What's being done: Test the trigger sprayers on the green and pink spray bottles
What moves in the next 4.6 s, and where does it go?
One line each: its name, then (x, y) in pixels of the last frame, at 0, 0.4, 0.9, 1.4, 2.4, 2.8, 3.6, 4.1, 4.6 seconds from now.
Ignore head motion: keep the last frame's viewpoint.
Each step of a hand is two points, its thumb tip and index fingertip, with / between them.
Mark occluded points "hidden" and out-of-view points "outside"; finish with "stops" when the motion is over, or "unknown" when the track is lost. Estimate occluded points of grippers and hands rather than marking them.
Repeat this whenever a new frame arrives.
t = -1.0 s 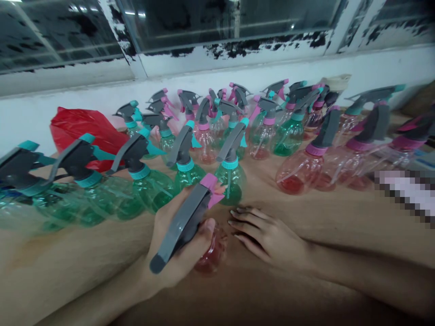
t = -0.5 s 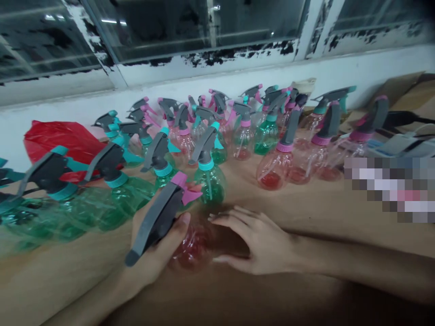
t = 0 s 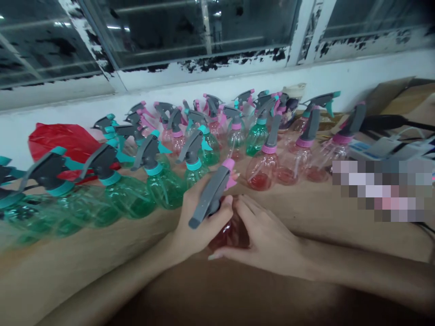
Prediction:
pink spray bottle with grey trigger head: (224, 216) (240, 210) (238, 184) (235, 166) (231, 167) stops
pink spray bottle with grey trigger head: (266, 158) (266, 158) (266, 158) (266, 158) (266, 158) (268, 163) (208, 224) (176, 236) (160, 236)
right hand: (215, 259)/(222, 213) (224, 244)/(229, 205) (232, 209)/(240, 181) (228, 185)/(237, 161) (266, 161)/(274, 141) (266, 169)/(275, 156) (192, 267)/(206, 227) (194, 286)/(190, 223) (207, 241)/(198, 232)

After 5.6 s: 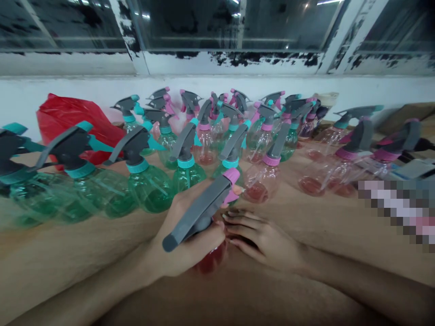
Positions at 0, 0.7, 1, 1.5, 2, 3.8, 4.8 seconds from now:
left hand: (218, 222)/(240, 200) (218, 225)/(244, 203) (217, 224)/(236, 208) (217, 221)/(227, 217) unknown

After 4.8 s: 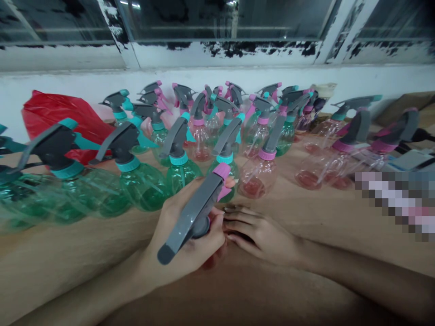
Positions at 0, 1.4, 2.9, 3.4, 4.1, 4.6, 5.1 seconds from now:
pink spray bottle with grey trigger head: (203, 230) (202, 229) (203, 231) (214, 229) (229, 226) (331, 221) (317, 173)
right hand: (232, 239)/(220, 230) (233, 235)/(224, 221) (234, 232)/(223, 223) (234, 233)/(222, 222) (262, 271)/(246, 219) (318, 266)/(319, 217) (318, 195)/(323, 169)

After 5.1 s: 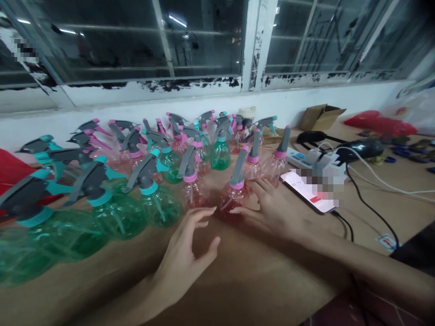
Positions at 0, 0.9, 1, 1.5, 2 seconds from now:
pink spray bottle with grey trigger head: (235, 190) (224, 176) stops
pink spray bottle with grey trigger head: (252, 165) (252, 165) (252, 165) (251, 166) (259, 175)
left hand: (213, 238)/(215, 215) (225, 255)/(232, 234) stops
right hand: (234, 210)/(240, 185) (232, 187)/(233, 167) (244, 181)/(243, 169) (250, 173)/(258, 157) (257, 182)/(265, 173)

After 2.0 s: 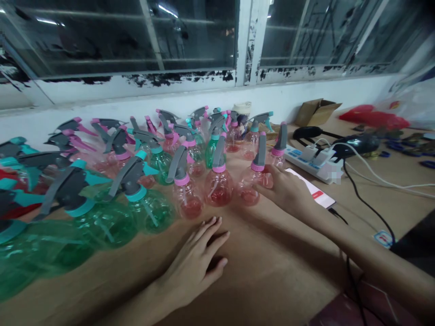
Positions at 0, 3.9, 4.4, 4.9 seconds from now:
pink spray bottle with grey trigger head: (255, 175) hidden hidden (78, 298)
right hand: (253, 183)/(261, 173) (167, 277)/(156, 265) stops

